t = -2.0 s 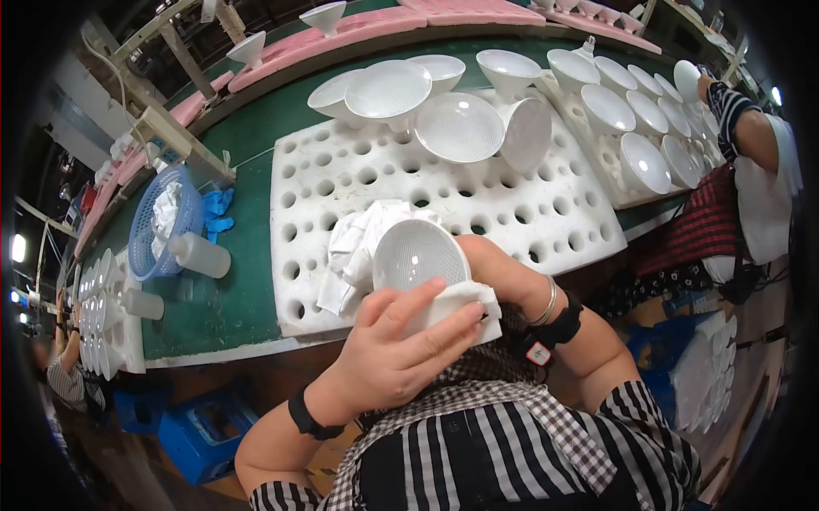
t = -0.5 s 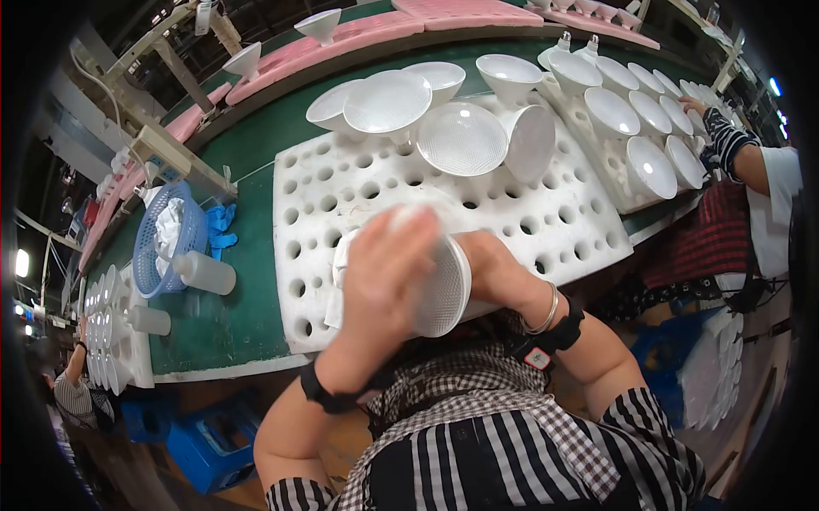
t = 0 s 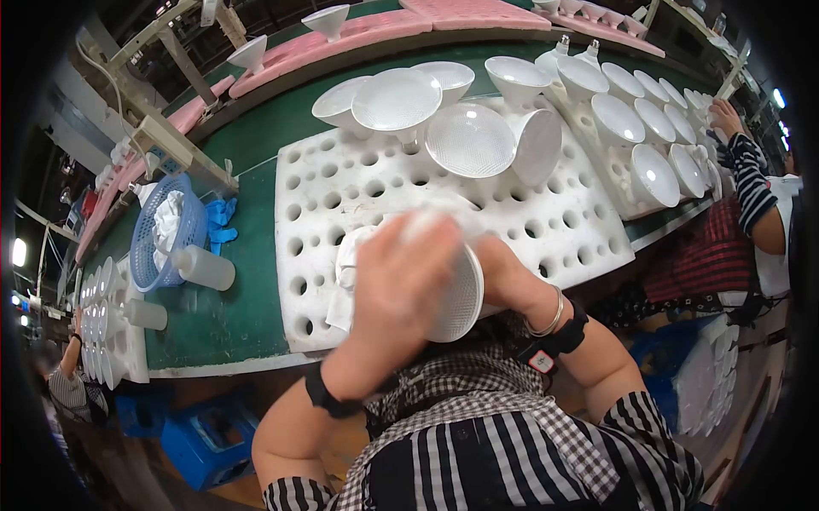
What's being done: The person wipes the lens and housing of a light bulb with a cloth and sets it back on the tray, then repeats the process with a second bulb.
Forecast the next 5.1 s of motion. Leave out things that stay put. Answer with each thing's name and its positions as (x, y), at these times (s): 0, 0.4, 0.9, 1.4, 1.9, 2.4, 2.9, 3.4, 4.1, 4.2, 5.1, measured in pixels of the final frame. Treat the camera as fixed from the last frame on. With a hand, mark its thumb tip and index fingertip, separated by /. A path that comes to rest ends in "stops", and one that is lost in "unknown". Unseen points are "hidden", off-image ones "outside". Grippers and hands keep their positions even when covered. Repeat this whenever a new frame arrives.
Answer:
white reflector light bulb: (450, 289) (450, 290) (451, 304) (456, 313) (446, 312) (444, 316) (444, 315) (449, 308) (452, 301) (456, 291) (463, 295)
white sponge: (435, 220) (374, 217) (355, 243) stops
white cloth: (347, 275) (347, 275) (347, 275) (347, 275) (347, 275) (347, 275) (347, 275) (347, 275) (347, 275) (347, 275) (464, 232)
left hand: (440, 268)/(453, 237) (384, 237)/(382, 207) (459, 278)/(450, 251) (473, 301)/(463, 268) (439, 274)/(453, 261) (437, 279)/(451, 266) (429, 276)/(452, 264) (428, 269)/(451, 253) (416, 252)/(443, 243) (389, 249)/(408, 233) (461, 211)/(455, 206)
right hand: (439, 280)/(433, 259) (442, 296)/(437, 267) (442, 297)/(438, 275) (445, 305)/(436, 278) (445, 303)/(436, 278) (445, 308)/(439, 282) (445, 308)/(443, 283) (442, 303)/(440, 281) (445, 308)/(442, 277) (447, 306)/(441, 271) (438, 285)/(439, 266)

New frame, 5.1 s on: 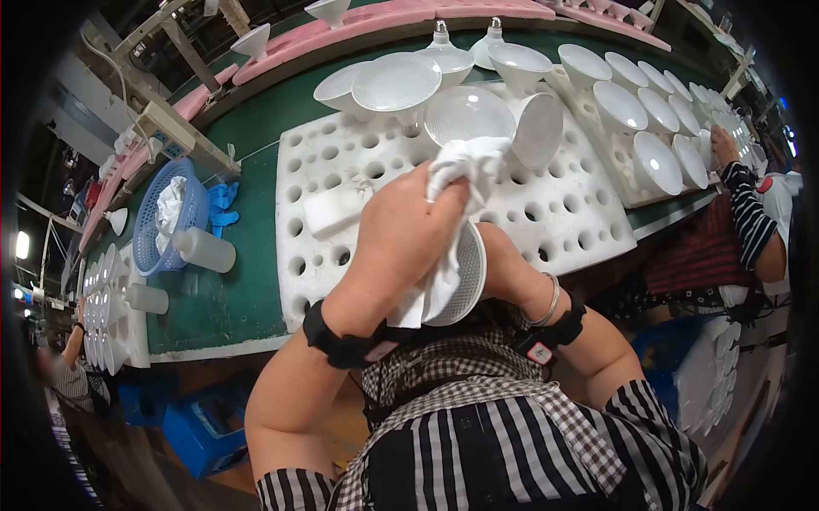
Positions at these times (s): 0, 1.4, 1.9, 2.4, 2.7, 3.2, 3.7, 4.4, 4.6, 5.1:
white reflector light bulb: (461, 275) (451, 270) (457, 268) (456, 260) (458, 254) (467, 251) (463, 249) (444, 243) (456, 210) (458, 244)
white sponge: (335, 210) (335, 210) (335, 210) (335, 210) (335, 210) (335, 210) (318, 197) (332, 238) (495, 250) (426, 191)
white cloth: (458, 204) (414, 170) (350, 181) stops
left hand: (457, 186)/(452, 183) (424, 202)/(419, 190) (377, 225)/(363, 183) (458, 275)/(457, 236) (437, 279)/(450, 248) (427, 256)/(431, 231) (320, 202)/(316, 173) (336, 250)/(341, 207) (472, 285)/(490, 238) (430, 234)/(433, 193)
right hand: (436, 265)/(437, 245) (440, 280)/(431, 245) (441, 279)/(432, 243) (443, 273)/(438, 240) (442, 273)/(438, 241) (444, 262)/(441, 225) (443, 267)/(437, 222) (438, 255)/(435, 227) (458, 251)/(445, 228) (443, 249)/(438, 225)

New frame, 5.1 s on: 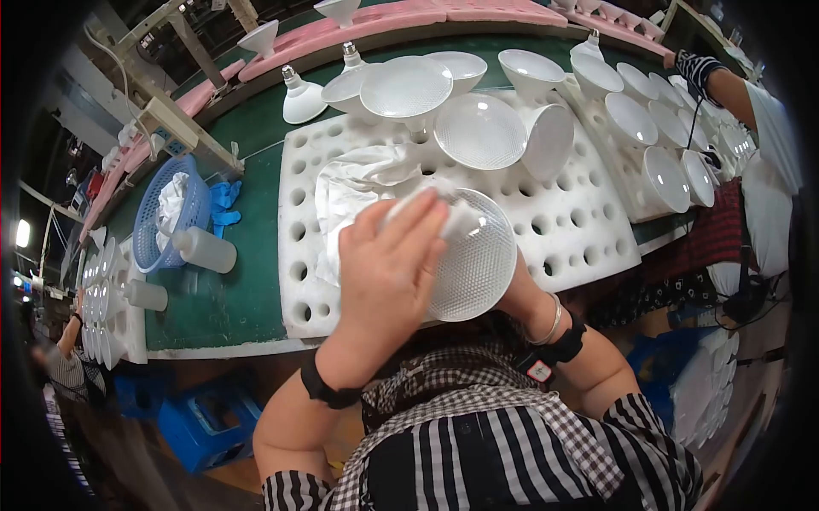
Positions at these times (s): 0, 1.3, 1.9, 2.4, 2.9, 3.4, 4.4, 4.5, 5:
white reflector light bulb: (463, 255) (449, 281) (445, 283) (458, 285) (444, 305) (435, 315) (434, 260) (431, 245) (467, 250)
white sponge: (435, 207) (433, 206) (455, 217) (432, 212) (426, 241) (420, 245) (510, 290) (509, 283) (434, 217)
left hand: (436, 247)/(441, 205) (425, 242)/(434, 209) (436, 230)/(442, 206) (429, 241)/(433, 207) (441, 259)/(431, 232) (414, 265)/(423, 243) (488, 317)/(507, 287) (495, 318)/(517, 287) (415, 239)/(415, 204)
right hand: (448, 260)/(444, 236) (441, 278)/(437, 251) (442, 280)/(436, 257) (443, 291)/(442, 270) (444, 291)/(446, 276) (443, 297)/(445, 289) (450, 286)/(443, 259) (464, 276)/(447, 250) (447, 269)/(454, 212)

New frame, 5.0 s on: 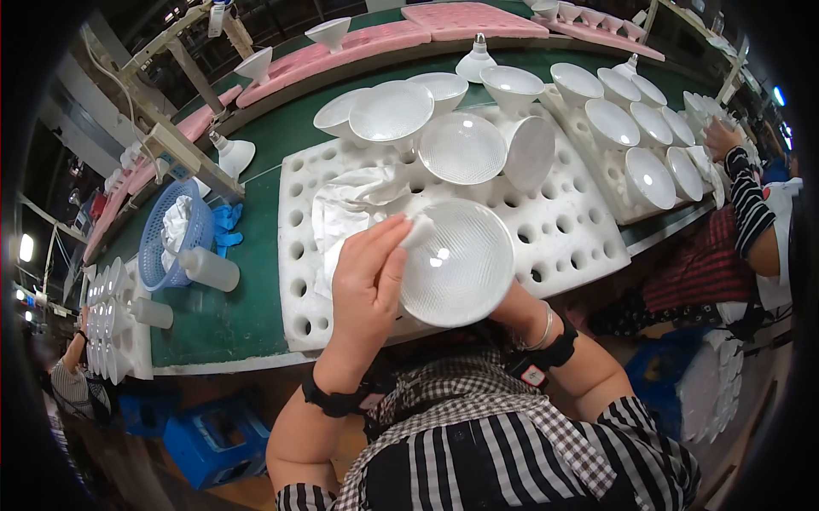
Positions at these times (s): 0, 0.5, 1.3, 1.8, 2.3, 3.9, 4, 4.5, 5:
white reflector light bulb: (453, 262) (458, 296) (469, 250) (476, 250) (463, 269) (458, 269) (459, 266) (467, 261) (463, 267)
white sponge: (416, 231) (437, 212) (433, 262) (456, 272) (455, 260) (429, 224) (421, 247) (420, 254) (427, 238)
left hand: (401, 252)/(400, 221) (446, 244)/(448, 213) (434, 301)/(438, 264) (449, 302)/(464, 269) (451, 302)/(457, 263) (431, 276)/(444, 243) (418, 289)/(430, 255) (422, 291)/(423, 262) (441, 281)/(443, 250)
right hand: (434, 280)/(439, 227) (437, 294)/(436, 255) (448, 265)/(454, 231) (448, 303)/(442, 240) (447, 287)/(448, 256) (447, 279)/(440, 243) (439, 286)/(437, 241) (441, 282)/(441, 240) (443, 277)/(438, 243)

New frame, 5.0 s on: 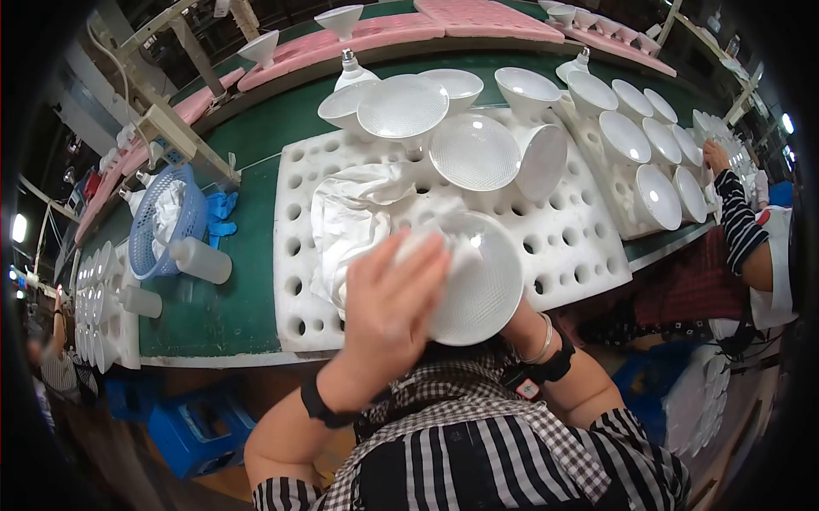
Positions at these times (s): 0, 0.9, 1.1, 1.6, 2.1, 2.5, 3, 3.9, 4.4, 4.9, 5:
white reflector light bulb: (468, 277) (431, 293) (452, 317) (457, 321) (431, 298) (426, 307) (430, 312) (441, 280) stops
white sponge: (438, 249) (508, 317) (472, 245) (467, 253) (335, 249) stops
left hand: (449, 294)/(454, 263) (490, 358)/(521, 334) (465, 275)/(474, 251) (439, 279)/(453, 250) (374, 265)/(362, 220) (420, 302)/(423, 262) (424, 301)/(424, 258) (437, 319)/(433, 249) (438, 290)/(435, 230) (448, 270)/(442, 211) (444, 282)/(446, 217)
right hand: (448, 287)/(444, 250) (446, 309)/(444, 280) (436, 307)/(440, 282) (437, 303)/(437, 278) (443, 288)/(450, 281) (446, 286)/(455, 281) (445, 304)/(451, 285) (461, 287)/(469, 265) stops

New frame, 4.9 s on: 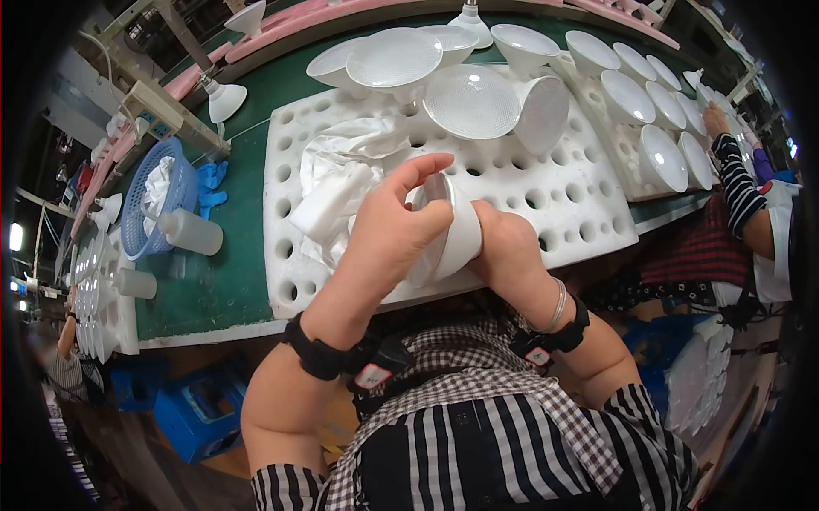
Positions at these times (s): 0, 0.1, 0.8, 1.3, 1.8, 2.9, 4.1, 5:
white reflector light bulb: (448, 231) (445, 235) (443, 237) (443, 241) (443, 237) (444, 232) (441, 244) (465, 239)
white cloth: (342, 162) (342, 162) (342, 162) (342, 162) (342, 162) (342, 162) (342, 162) (422, 179)
left hand: (446, 220)/(438, 160) (442, 233)/(442, 166) (436, 257)/(437, 175) (441, 253)/(438, 174) (440, 252)/(437, 173) (437, 253)/(434, 169) (436, 185)/(431, 133) (460, 193)/(463, 174)

